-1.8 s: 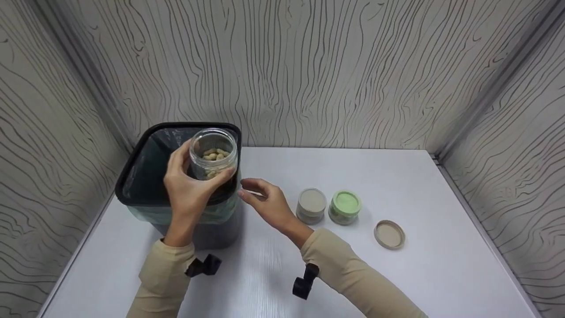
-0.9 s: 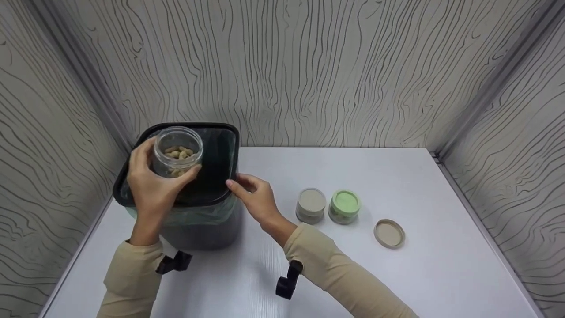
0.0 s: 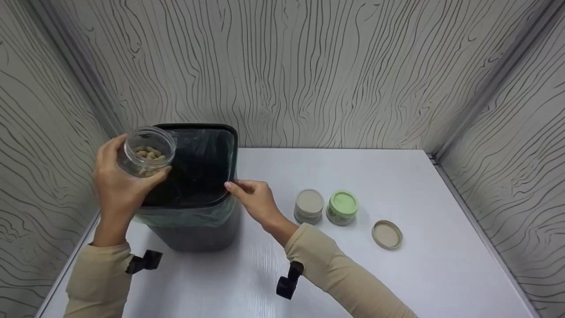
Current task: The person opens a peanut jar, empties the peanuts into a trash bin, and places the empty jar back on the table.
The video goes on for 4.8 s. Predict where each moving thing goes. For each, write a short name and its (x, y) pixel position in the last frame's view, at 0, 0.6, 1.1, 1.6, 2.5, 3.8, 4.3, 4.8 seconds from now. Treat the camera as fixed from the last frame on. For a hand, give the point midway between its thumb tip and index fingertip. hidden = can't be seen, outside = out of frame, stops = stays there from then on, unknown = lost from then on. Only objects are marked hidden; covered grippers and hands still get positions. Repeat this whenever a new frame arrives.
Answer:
open clear plastic jar: (147, 152) (146, 154) (145, 155) (147, 156) (154, 161) (159, 158) stops
left hand: (155, 161) (154, 163) (153, 164) (154, 165) (159, 170) (161, 161) (159, 160) (167, 159)

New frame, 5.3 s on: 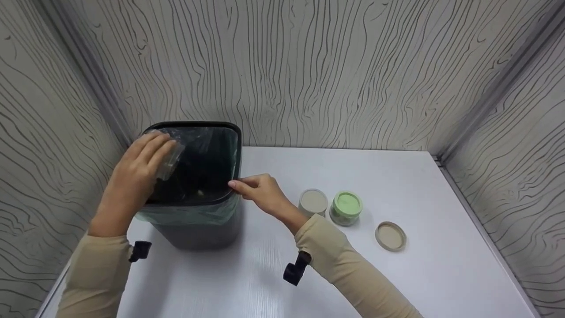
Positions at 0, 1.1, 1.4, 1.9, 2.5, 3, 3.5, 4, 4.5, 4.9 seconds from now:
left hand: (171, 156) (173, 157) (171, 156) (169, 159) (170, 164) (168, 165) (166, 161) (162, 163) (168, 173) (166, 172)

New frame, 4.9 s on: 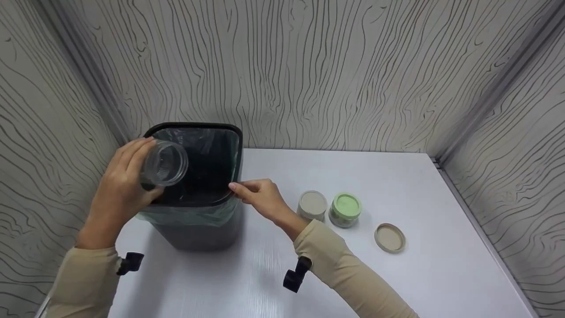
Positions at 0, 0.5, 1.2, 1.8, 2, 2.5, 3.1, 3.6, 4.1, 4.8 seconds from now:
open clear plastic jar: (163, 163) (165, 165) (173, 167) (180, 167) (182, 166) (184, 166) (187, 167) (196, 171) (206, 176) (222, 182)
left hand: (166, 174) (167, 174) (179, 175) (187, 175) (189, 174) (192, 175) (194, 175) (203, 179) (213, 184) (229, 188)
right hand: (239, 195) (241, 193) (249, 200) (262, 217) (266, 223) (274, 232) (285, 235) (293, 241) (299, 245) (303, 249)

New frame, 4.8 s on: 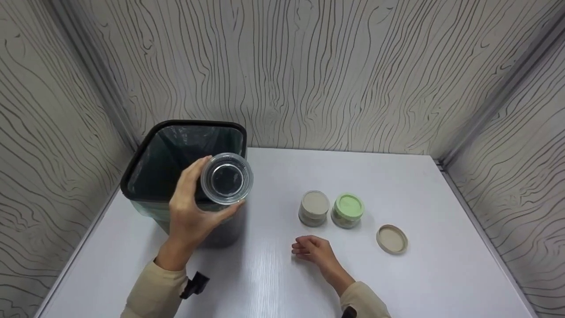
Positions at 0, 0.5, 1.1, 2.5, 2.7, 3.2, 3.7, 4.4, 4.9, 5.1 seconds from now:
open clear plastic jar: (226, 179) (236, 185) (254, 194) (271, 218) (270, 220) (269, 223) (268, 225) (265, 229) stops
left hand: (233, 186) (243, 192) (261, 203) (280, 226) (279, 227) (278, 229) (275, 231) (271, 236) stops
right hand: (305, 248) (307, 247) (311, 248) (316, 249) (316, 251) (317, 251) (320, 251) (319, 252) (324, 250) (326, 250)

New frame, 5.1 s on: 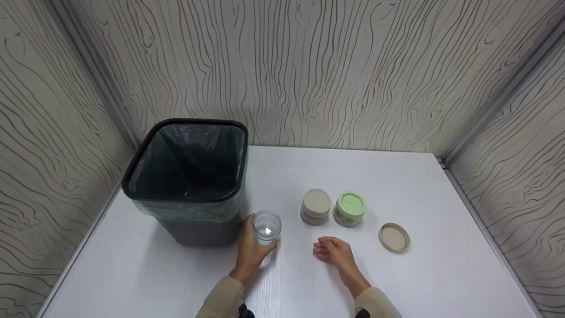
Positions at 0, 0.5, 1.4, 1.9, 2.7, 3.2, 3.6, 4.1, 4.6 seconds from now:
left hand: (272, 235) (272, 235) (270, 233) (270, 233) (275, 239) (292, 247) (302, 257) (302, 260) (302, 262)
right hand: (328, 248) (330, 246) (331, 243) (331, 241) (333, 235) (334, 228) (334, 222) (330, 217) (328, 213)

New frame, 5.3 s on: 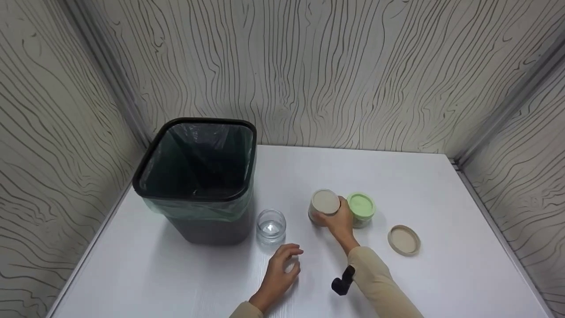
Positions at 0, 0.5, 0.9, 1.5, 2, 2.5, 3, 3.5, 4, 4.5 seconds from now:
jar with beige lid: (324, 207) (324, 207) (323, 207) (322, 215) (324, 227) (325, 234) (319, 242) (314, 247) stops
left hand: (308, 265) (308, 266) (309, 266) (308, 264) (306, 259) (311, 255) (314, 249) stops
right hand: (332, 212) (331, 213) (330, 214) (330, 222) (331, 233) (332, 239) (326, 248) (323, 255) stops

